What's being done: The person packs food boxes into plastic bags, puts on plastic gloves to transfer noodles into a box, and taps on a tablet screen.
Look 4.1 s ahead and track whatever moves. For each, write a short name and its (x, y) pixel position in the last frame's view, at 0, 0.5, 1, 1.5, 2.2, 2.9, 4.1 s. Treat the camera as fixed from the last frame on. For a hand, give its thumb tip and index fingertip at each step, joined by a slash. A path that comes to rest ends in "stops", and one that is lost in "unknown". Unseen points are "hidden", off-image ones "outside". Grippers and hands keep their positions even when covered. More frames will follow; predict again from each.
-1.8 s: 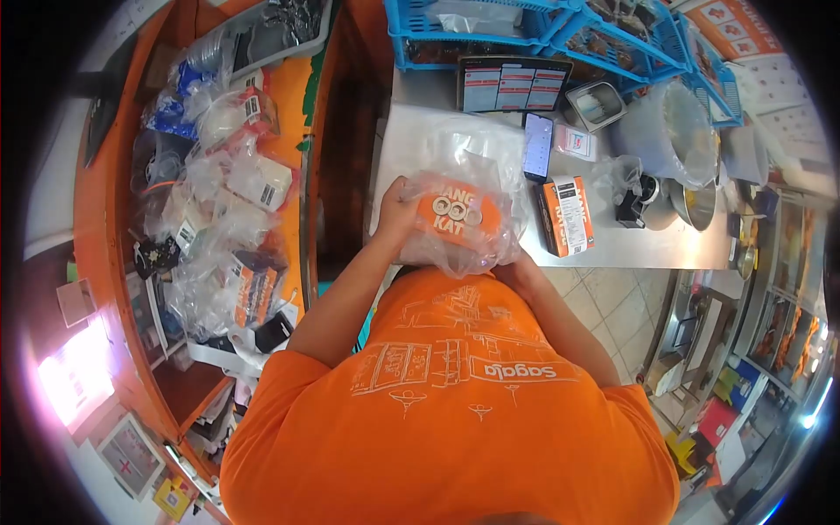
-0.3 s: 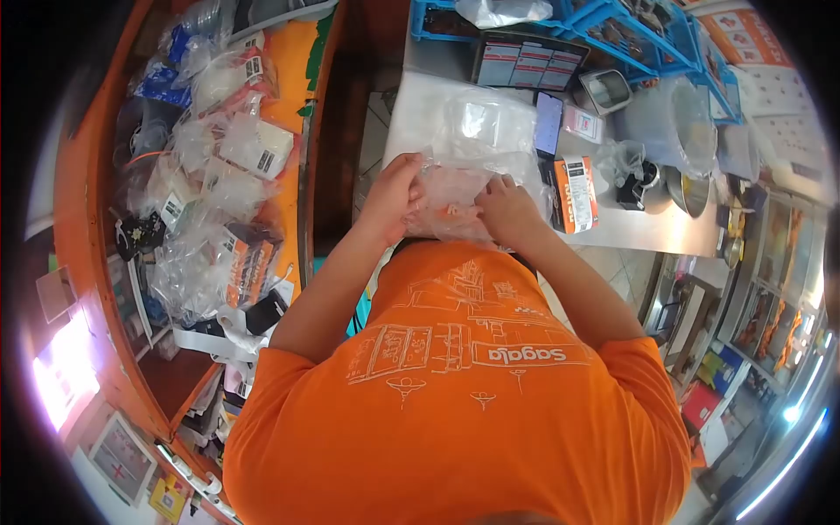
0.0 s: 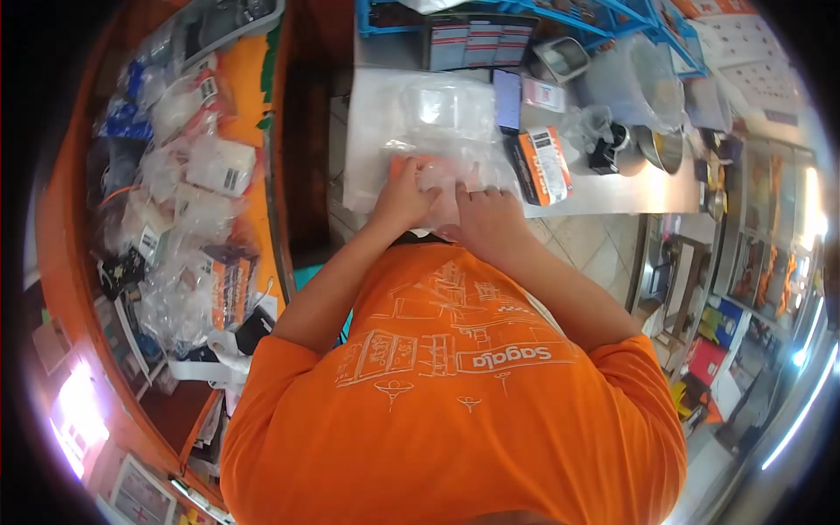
orange and navy food box with label: (542, 165) (542, 165) (541, 159) (589, 140) (428, 194) stops
clear plastic bag: (444, 181) (452, 175) (458, 183) (447, 189) (440, 185) (441, 188) (429, 194)
left hand: (435, 186)/(423, 164) (427, 189)/(423, 170) (407, 187)/(394, 175) (388, 175)/(386, 174) (403, 174)/(399, 157) (372, 168)/(368, 150) (393, 182)/(383, 167)
right hand: (454, 228)/(465, 194) (443, 198)/(440, 184) (529, 168)/(566, 138) (577, 165)/(613, 111) (431, 215)/(429, 164) (537, 230)/(532, 212) (473, 189)/(461, 179)

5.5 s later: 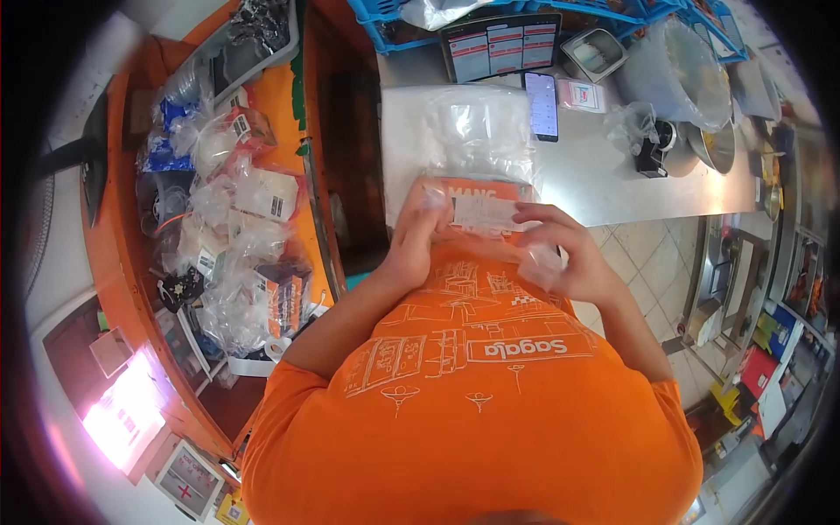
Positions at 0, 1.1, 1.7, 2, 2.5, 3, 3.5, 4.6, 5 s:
orange food box: hidden hidden hidden (487, 152) (448, 202) hidden hidden hidden hidden
orange and navy food box with label: (478, 213) hidden (500, 344) (536, 106) (513, 154) (493, 186) (481, 191) (500, 194) (495, 190)
clear plastic bag: (480, 226) (559, 380) (482, 326) (547, 114) (518, 137) (475, 182) (485, 192) (497, 191) (495, 187)
left hand: (439, 210)/(446, 205) (536, 446)/(562, 441) (454, 363)/(470, 343) (439, 228)/(371, 152) (438, 141)/(476, 100) (453, 196)/(453, 178) (465, 207)/(469, 199) (486, 188)/(471, 192) (492, 186)/(479, 189)
right hand: (528, 266)/(527, 241) (494, 368)/(448, 325) (448, 302)/(435, 283) (582, 37)/(575, 40) (564, 94)/outside (451, 197)/(440, 158) (578, 72)/(571, 65) (629, 56)/(625, 55) (516, 187)/(514, 189)

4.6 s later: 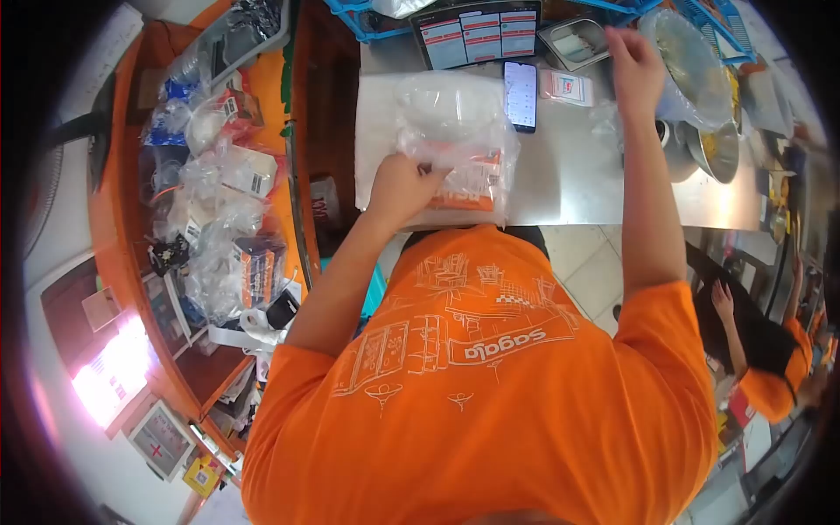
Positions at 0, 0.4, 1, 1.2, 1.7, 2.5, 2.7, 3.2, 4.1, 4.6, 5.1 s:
orange and navy food box with label: (459, 180) (455, 175) (444, 169) (446, 164) (449, 170) (458, 171) (456, 163) (449, 167) stops
left hand: (443, 173)/(430, 177) (450, 171)/(440, 174) (447, 185)/(445, 176) (450, 191)/(448, 178) (449, 192)/(444, 187) (446, 168)/(445, 160) (448, 164)/(443, 156) (445, 164)/(443, 159) (446, 162)/(444, 155) (441, 161)/(442, 158) (431, 154)/(432, 154)
right hand: (607, 39)/(604, 39) (473, 173)/(473, 176) (480, 149)/(478, 179) (448, 172)/(447, 197) (476, 179)/(468, 180) (457, 174)/(463, 168) (457, 169)/(463, 164) (455, 169)/(460, 162) (458, 164)/(463, 158) (455, 176)/(453, 168) (458, 188)/(451, 176)

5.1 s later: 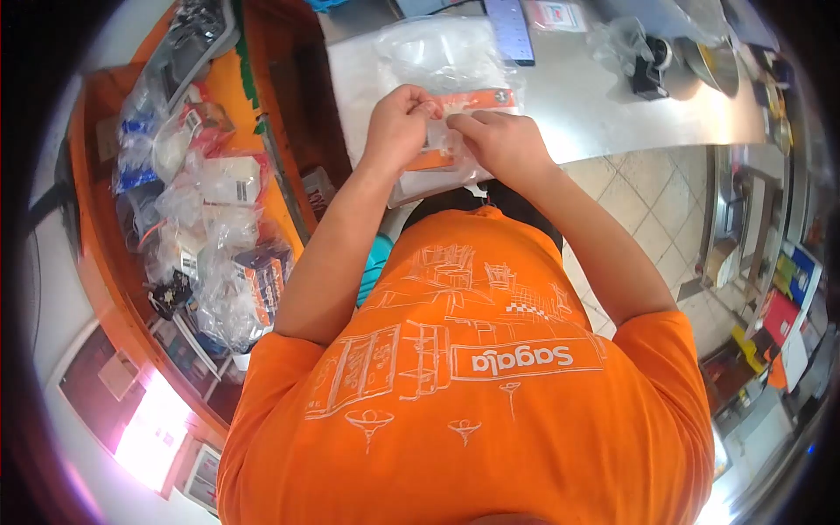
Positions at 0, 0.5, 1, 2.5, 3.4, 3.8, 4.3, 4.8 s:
orange and navy food box with label: (453, 123) (404, 182) (208, 213) (200, 196) hidden hidden hidden hidden
clear plastic bag: (449, 129) (380, 163) (201, 220) (200, 196) hidden hidden hidden hidden
clear plastic glove: (617, 43) (617, 43) (617, 43) (617, 43) (684, 47) (774, 212) (779, 230) (789, 223)
left hand: (431, 106)/(432, 106) (399, 173)/(384, 152) (201, 245)/(200, 251) (443, 139)/(437, 105) (699, 77)/(690, 67) (781, 210)/(778, 209) (790, 236)/(789, 235) (797, 223)/(795, 224)
right hand: (471, 136)/(460, 124) (375, 180)/(361, 148) (454, 64)/(442, 40) (586, 154)/(586, 139) (676, 255)/(672, 253) (781, 218)/(778, 217) (783, 237)/(783, 235) (797, 231)/(794, 229)

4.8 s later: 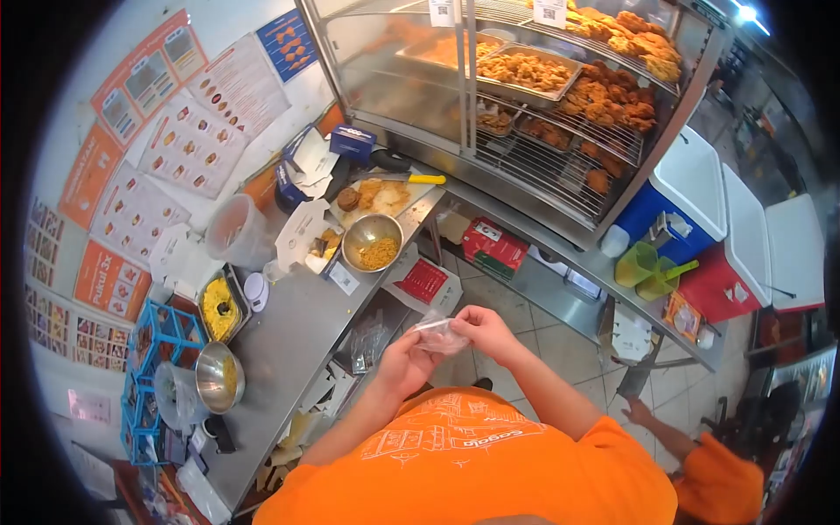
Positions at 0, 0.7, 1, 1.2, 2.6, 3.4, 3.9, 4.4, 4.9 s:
clear plastic glove: (440, 335) (397, 337) (345, 320) (339, 318) (324, 420) (330, 452) (293, 518) (272, 368) (286, 357)
left hand: (420, 331)/(440, 322) (366, 324)/(382, 322) (327, 305)/(335, 304) (322, 316)/(329, 313) (325, 436)/(325, 437) (324, 470)/(319, 471) outside (274, 375)/(277, 374) (301, 345)/(298, 344)
right hand: (452, 324)/(449, 328) (391, 299)/(393, 314) (343, 301)/(341, 311) (322, 292)/(318, 301) (319, 406)/(300, 409) (319, 459)/(326, 453) outside (291, 371)/(289, 373) (282, 344)/(285, 362)

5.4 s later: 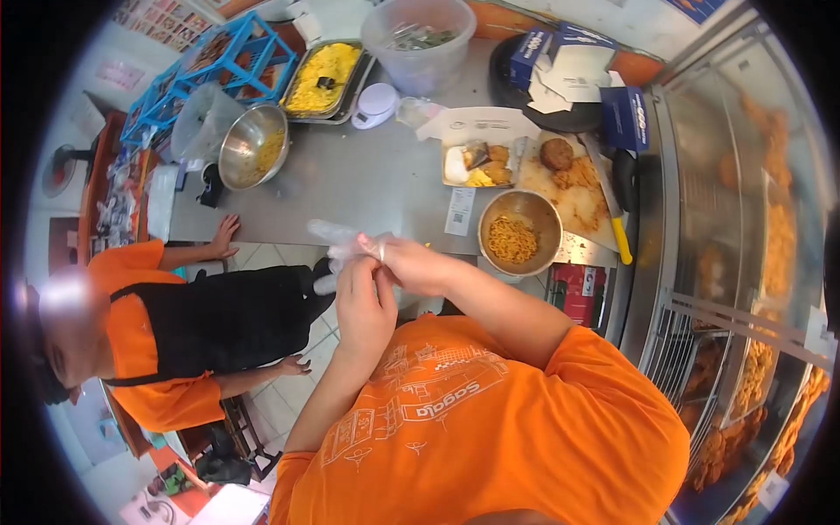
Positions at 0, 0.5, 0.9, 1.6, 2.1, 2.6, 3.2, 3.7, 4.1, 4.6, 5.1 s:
clear plastic glove: (344, 249) (443, 193) (360, 172) (348, 135) (474, 272) (547, 416) (584, 477) (621, 515) (673, 483) (707, 463) (734, 500)
left hand: (385, 271)/(381, 263) (396, 204)/(377, 181) (319, 178)/(322, 181) (307, 181)/(309, 172) (427, 328)/(431, 326) (510, 462)/(513, 462) (535, 500)/(541, 506) (618, 476)/(626, 468) (677, 439)/(677, 439) (718, 407)/(722, 407) (675, 486)/(679, 497)
right hand: (367, 223)/(341, 245) (486, 168)/(426, 174) (408, 195)/(395, 187) (381, 146)/(362, 141) (515, 294)/(488, 242) (578, 423)/(554, 376) (597, 498)/(606, 453) outside/(650, 509) (671, 519)/(701, 472) (701, 511)/(731, 449) outside/(763, 490)

